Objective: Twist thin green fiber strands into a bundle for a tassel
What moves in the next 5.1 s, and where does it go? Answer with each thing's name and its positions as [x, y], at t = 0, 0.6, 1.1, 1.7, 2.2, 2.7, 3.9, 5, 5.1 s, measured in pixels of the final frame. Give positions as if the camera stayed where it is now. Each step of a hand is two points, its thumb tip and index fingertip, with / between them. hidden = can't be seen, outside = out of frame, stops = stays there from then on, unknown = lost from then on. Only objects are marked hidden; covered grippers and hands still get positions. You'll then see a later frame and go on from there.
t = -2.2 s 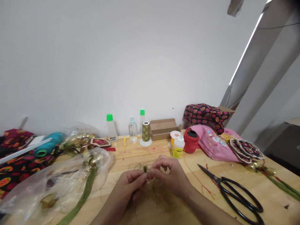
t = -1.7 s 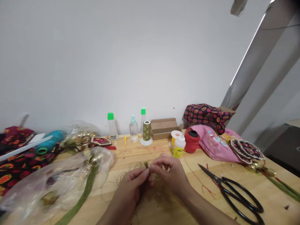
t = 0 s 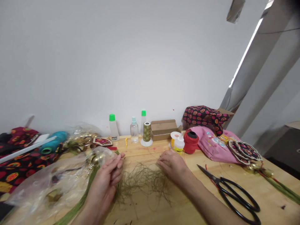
green fiber bundle: [117, 167] [118, 168] [122, 169] [140, 177] [141, 181] [141, 180] [100, 172] [131, 174] [137, 173]
loose tangle of green fiber strands: [148, 181] [150, 185] [151, 184] [152, 197] [151, 199] [151, 199] [141, 182] [153, 186] [155, 188]
left hand: [122, 157]/[124, 156] [123, 158]/[125, 157] [126, 160]/[128, 161] [147, 170]/[149, 172] [142, 166]/[147, 166] [142, 165]/[146, 165] [97, 155]/[93, 151] [135, 163]/[137, 167] [141, 167]/[142, 173]
right hand: [158, 163]/[159, 167] [164, 175]/[165, 178] [161, 165]/[161, 169] [150, 168]/[150, 172] [147, 174]/[149, 180] [148, 175]/[148, 180] [154, 190]/[152, 192] [157, 173]/[156, 174] [151, 171]/[150, 169]

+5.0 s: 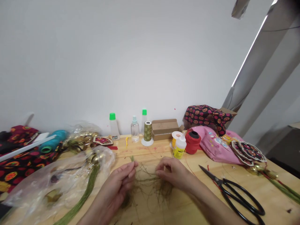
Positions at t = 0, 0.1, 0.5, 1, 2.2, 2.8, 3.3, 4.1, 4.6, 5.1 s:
green fiber bundle: [131, 174] [137, 173] [145, 175] [148, 178] [140, 173] [140, 171] [135, 175] [107, 180] [126, 179] [129, 179]
loose tangle of green fiber strands: [154, 186] [156, 189] [156, 195] [155, 199] [155, 199] [155, 199] [155, 199] [145, 189] [154, 185] [155, 184]
left hand: [135, 163]/[138, 167] [142, 167]/[143, 174] [151, 176]/[143, 190] [152, 180]/[145, 196] [136, 163]/[137, 161] [130, 163]/[130, 159] [124, 160]/[125, 155] [106, 157]/[105, 152] [132, 164]/[135, 164] [136, 165]/[138, 166]
right hand: [158, 173]/[156, 174] [152, 171]/[150, 169] [147, 177]/[145, 180] [149, 174]/[148, 179] [147, 177]/[142, 187] [148, 177]/[143, 186] [144, 191]/[142, 198] [148, 179]/[143, 174] [154, 164]/[150, 164] [156, 166]/[155, 170]

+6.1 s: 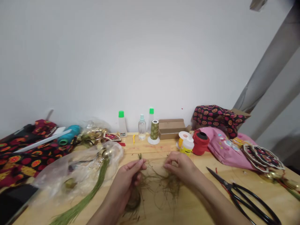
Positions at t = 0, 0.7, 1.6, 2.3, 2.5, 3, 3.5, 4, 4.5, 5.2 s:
green fiber bundle: [138, 175] [138, 174] [137, 174] [148, 170] [152, 171] [158, 176] [158, 178] [143, 174] [152, 173] [139, 172]
loose tangle of green fiber strands: [163, 184] [162, 184] [160, 184] [165, 185] [166, 187] [168, 189] [168, 191] [166, 185] [164, 188] [163, 184]
left hand: [144, 160]/[146, 161] [144, 159]/[145, 160] [140, 160]/[143, 157] [153, 167]/[151, 180] [155, 171]/[150, 187] [159, 181]/[161, 190] [162, 184]/[163, 192] [147, 159]/[151, 157] [155, 164]/[160, 163] [144, 158]/[145, 163]
right hand: [165, 165]/[166, 168] [166, 161]/[166, 166] [160, 176]/[160, 171] [157, 167]/[153, 164] [157, 169]/[155, 169] [158, 168]/[159, 177] [159, 172]/[158, 177] [159, 163]/[159, 166] [156, 162]/[154, 165] [162, 154]/[158, 158]

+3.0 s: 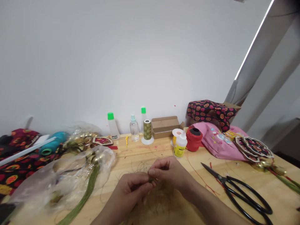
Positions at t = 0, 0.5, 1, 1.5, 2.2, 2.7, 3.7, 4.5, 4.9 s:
green fiber bundle: [150, 179] [150, 182] [134, 179] [143, 177] [128, 178] [102, 173] [142, 178] [117, 182] [128, 184]
loose tangle of green fiber strands: [159, 193] [159, 195] [157, 190] [157, 192] [155, 188] [150, 184] [154, 190] [152, 190] [151, 192]
left hand: [152, 184]/[154, 194] [154, 187]/[157, 195] [139, 162]/[143, 160] [147, 167]/[152, 165] [134, 162]/[136, 167] [99, 155]/[95, 152] [146, 175]/[149, 184] [121, 163]/[122, 163] [135, 172]/[137, 177]
right hand: [149, 172]/[150, 180] [150, 175]/[150, 181] [150, 166]/[150, 169] [147, 164]/[146, 168] [154, 156]/[151, 160] [165, 168]/[164, 170] [154, 164]/[156, 162] [154, 169]/[156, 172] [144, 173]/[143, 177]

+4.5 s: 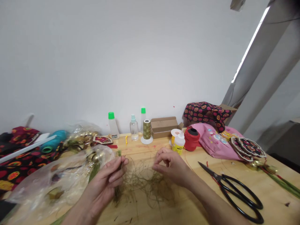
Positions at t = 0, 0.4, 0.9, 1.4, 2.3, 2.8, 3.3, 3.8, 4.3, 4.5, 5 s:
green fiber bundle: [118, 178] [129, 180] [124, 181] [122, 176] [115, 176] [120, 174] [123, 173] [124, 173] [126, 173] [127, 173] [117, 174]
left hand: [122, 161]/[123, 160] [135, 169]/[137, 174] [133, 167]/[132, 168] [128, 162]/[129, 159] [118, 159]/[120, 153] [124, 161]/[127, 157] [129, 163]/[131, 159] [128, 163]/[130, 160] unknown
right hand: [153, 167]/[155, 169] [144, 170]/[143, 174] [154, 162]/[151, 160] [151, 171]/[150, 172] [166, 161]/[166, 167] [178, 174]/[173, 178] [184, 167]/[180, 168] [193, 189]/[185, 184] [189, 178]/[188, 182] [183, 167]/[183, 169] [144, 169]/[141, 163]

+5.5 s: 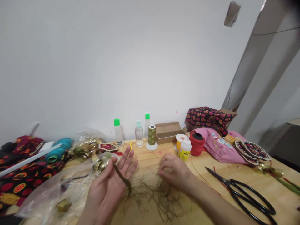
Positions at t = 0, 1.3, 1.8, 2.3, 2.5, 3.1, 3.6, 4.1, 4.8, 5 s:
green fiber bundle: [123, 177] [139, 181] [145, 180] [149, 179] [149, 180] [148, 180] [147, 180] [150, 179] [154, 178] [155, 179]
loose tangle of green fiber strands: [159, 194] [164, 194] [162, 199] [165, 202] [165, 202] [164, 203] [164, 204] [166, 202] stops
left hand: [116, 161]/[113, 159] [138, 168]/[141, 164] [149, 169]/[153, 170] [151, 169]/[158, 166] [152, 170]/[158, 167] [150, 170]/[158, 167] [149, 168]/[156, 166] [153, 171]/[160, 172] [157, 176]/[154, 192] [157, 177]/[154, 193]
right hand: [159, 173]/[161, 174] [162, 160]/[162, 164] [155, 169]/[156, 167] [153, 174]/[152, 174] [152, 175]/[151, 175] [152, 177]/[149, 172] [152, 179]/[146, 174] [153, 172]/[153, 165] [155, 169]/[153, 179] [153, 178]/[152, 188]

